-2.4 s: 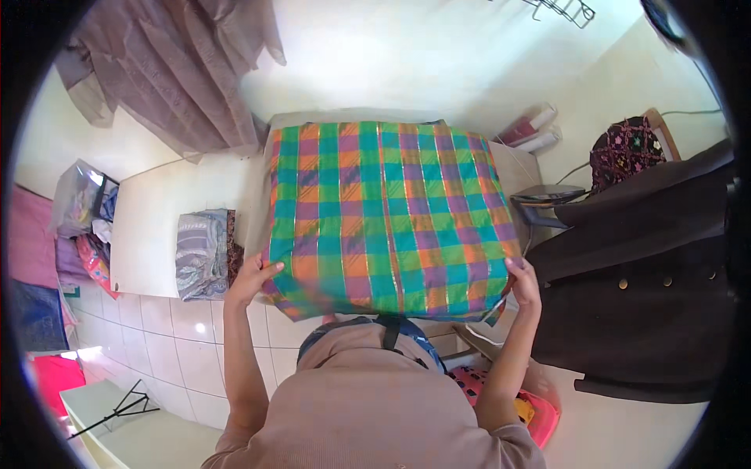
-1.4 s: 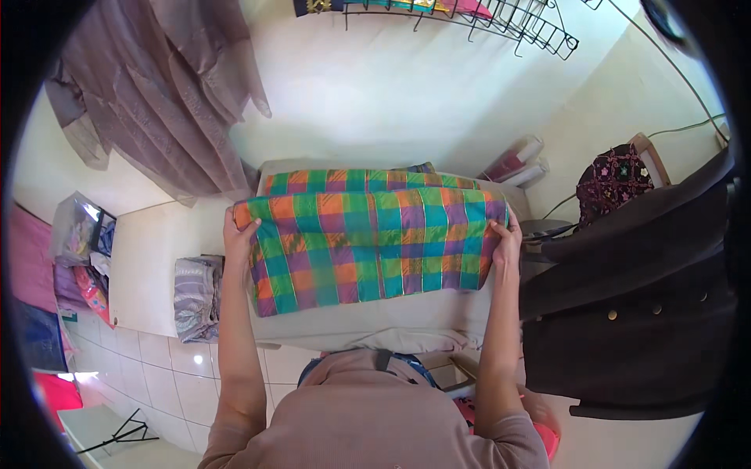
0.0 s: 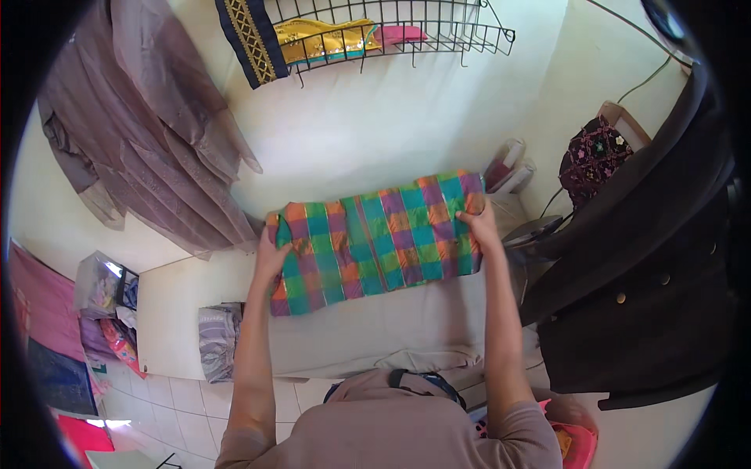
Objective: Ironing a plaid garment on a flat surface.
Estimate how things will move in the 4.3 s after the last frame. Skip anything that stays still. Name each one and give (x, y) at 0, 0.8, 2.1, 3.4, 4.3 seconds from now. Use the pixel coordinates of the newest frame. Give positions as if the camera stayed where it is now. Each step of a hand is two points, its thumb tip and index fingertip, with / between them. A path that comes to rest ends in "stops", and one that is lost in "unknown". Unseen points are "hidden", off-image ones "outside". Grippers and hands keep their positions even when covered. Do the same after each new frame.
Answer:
colorful plaid skirt: (375, 243) (383, 287) stops
clothes iron: (530, 238) (530, 238) (531, 241) (436, 301) (446, 272)
left hand: (290, 245)/(277, 224) (288, 276)/(272, 265) (441, 311)/(445, 289) (403, 292)/(400, 271) (397, 302)/(408, 285)
right hand: (460, 216)/(471, 198) (461, 233)/(475, 217) (534, 252)/(545, 248) (426, 278)/(444, 269) (445, 255)/(461, 248)

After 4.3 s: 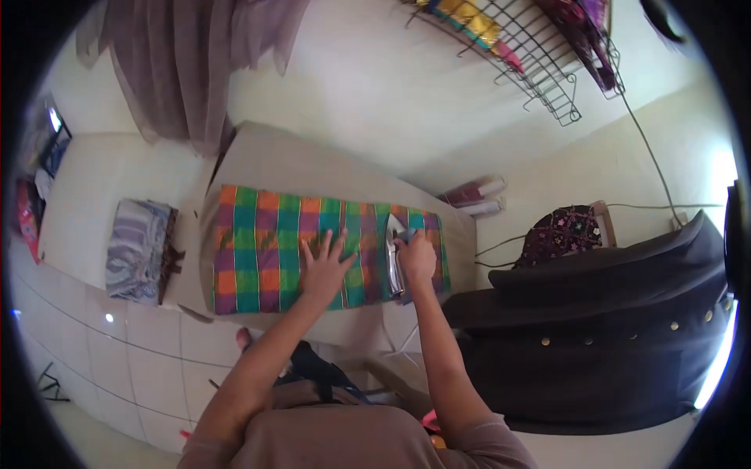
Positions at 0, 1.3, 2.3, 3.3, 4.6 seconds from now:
clothes iron: (399, 258) (436, 245) (409, 273) (317, 245) (241, 254)
left hand: (337, 268)/(354, 255) (380, 268)/(382, 243) (355, 259)/(349, 234) (286, 243)/(282, 215) (235, 248)/(230, 219)
right hand: (400, 241)/(417, 241) (427, 230)/(438, 229) (400, 249)/(408, 247) (315, 222)/(333, 219) (255, 235)/(275, 230)

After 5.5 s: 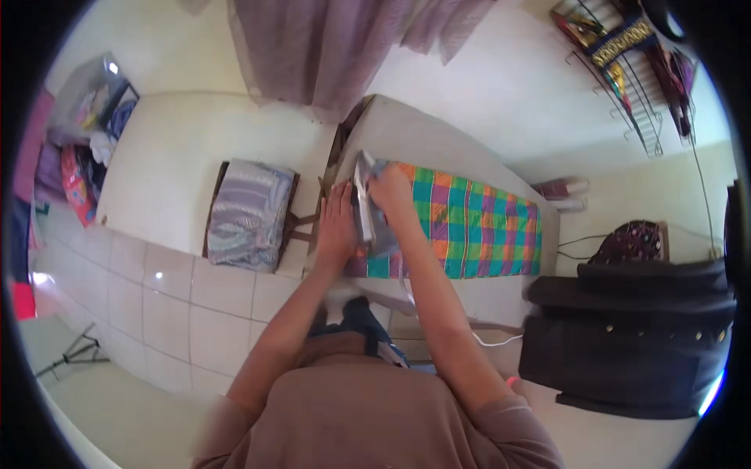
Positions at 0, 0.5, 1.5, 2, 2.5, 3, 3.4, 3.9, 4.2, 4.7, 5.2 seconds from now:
clothes iron: (373, 205) (412, 208) (456, 208) (492, 208) (503, 239) (517, 254) (519, 218) (532, 234) (531, 235) (547, 234) (569, 234)
left hand: (349, 210)/(347, 184) (372, 228)/(370, 199) (400, 234)/(397, 211) (430, 239)/(434, 217) (458, 241)/(458, 217) (458, 239)/(459, 215) unknown
right hand: (373, 179)/(385, 178) (409, 191)/(423, 191) (441, 189)/(446, 189) (477, 191)/(481, 191) (487, 226)/(493, 224) (498, 243)/(505, 241) (505, 200)/(513, 199) (518, 219)/(525, 219) (518, 219)/(525, 220) (538, 220)/(545, 219) (563, 240)/(561, 237)

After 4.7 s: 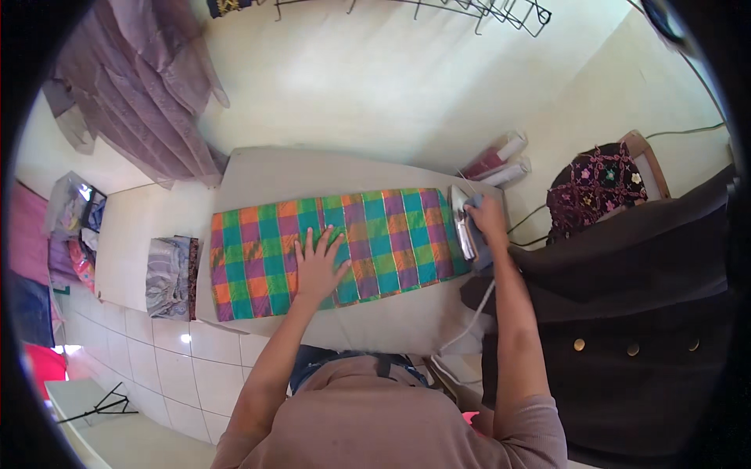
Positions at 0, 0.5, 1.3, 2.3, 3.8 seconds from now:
colorful plaid skirt: (338, 251) (335, 254) (333, 262) (317, 330) (266, 452)
clothes iron: (468, 224) (501, 214) (502, 222) stops
left hand: (347, 261)/(338, 234) (332, 230)/(319, 201) (307, 240)/(287, 212) (271, 316)/(268, 304) (215, 415)/(211, 394)
right hand: (469, 207)/(482, 203) (512, 222)/(513, 219) (481, 253)/(493, 248) (350, 304)/(352, 285) outside/(335, 459)

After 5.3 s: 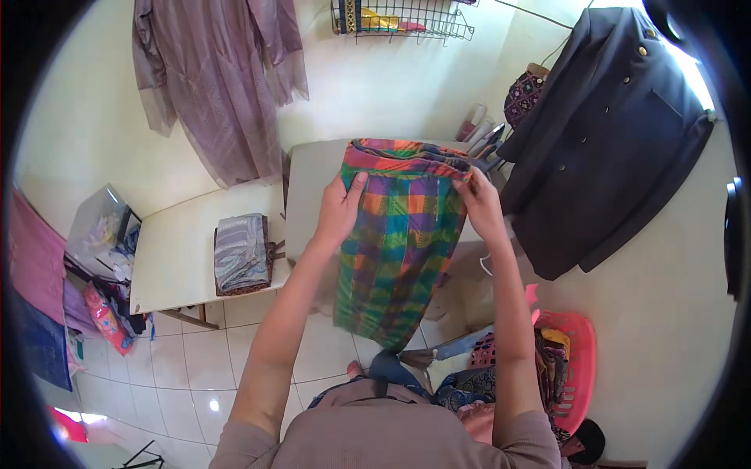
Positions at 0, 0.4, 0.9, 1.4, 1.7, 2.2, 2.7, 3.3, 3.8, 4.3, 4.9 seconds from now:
colorful plaid skirt: (399, 240) (410, 211) (395, 178) (384, 190) stops
clothes iron: (490, 145) (490, 145) (490, 145) (490, 145) (490, 145) (490, 145) (490, 145) (489, 149) (404, 177) (376, 169) (355, 169)
left hand: (365, 173)/(363, 164) (357, 168)/(350, 159) (353, 133)/(348, 136) (364, 165)/(359, 150) (385, 185)/(384, 170) (378, 185)/(379, 171) (385, 206)/(385, 190) (408, 202)/(406, 185) (382, 197)/(374, 182) (367, 208)/(360, 190) (357, 212)/(354, 202)
right hand: (454, 185)/(455, 167) (485, 177)/(481, 168) (427, 132)/(434, 132) (403, 168)/(408, 168) (412, 174)/(416, 171) (381, 218)/(384, 202) (406, 213)/(412, 198) (494, 162)/(506, 171) (420, 182)/(430, 190) (385, 165)/(399, 157) (367, 169)/(382, 158)

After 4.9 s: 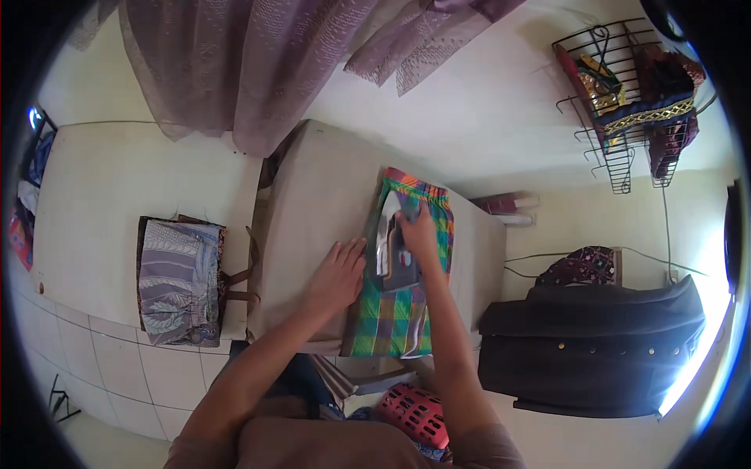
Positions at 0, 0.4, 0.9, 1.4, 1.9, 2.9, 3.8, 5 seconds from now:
clothes iron: (395, 243) (371, 307) (387, 261) (404, 257) (421, 320) (430, 267) (442, 245) (401, 324)
left hand: (360, 277)/(360, 258) (363, 269)/(362, 238) (372, 276)/(364, 237) (366, 280)/(369, 254) (390, 267)/(391, 243) (394, 285)/(398, 259) (395, 286)/(403, 263) (350, 295)/(353, 270)
right hand: (397, 219)/(419, 208) (372, 284)/(393, 273) (385, 237)/(409, 228) (404, 229)/(424, 224) (413, 300)/(429, 292) (423, 248)/(436, 240) (440, 221)/(451, 219) (393, 300)/(409, 285)

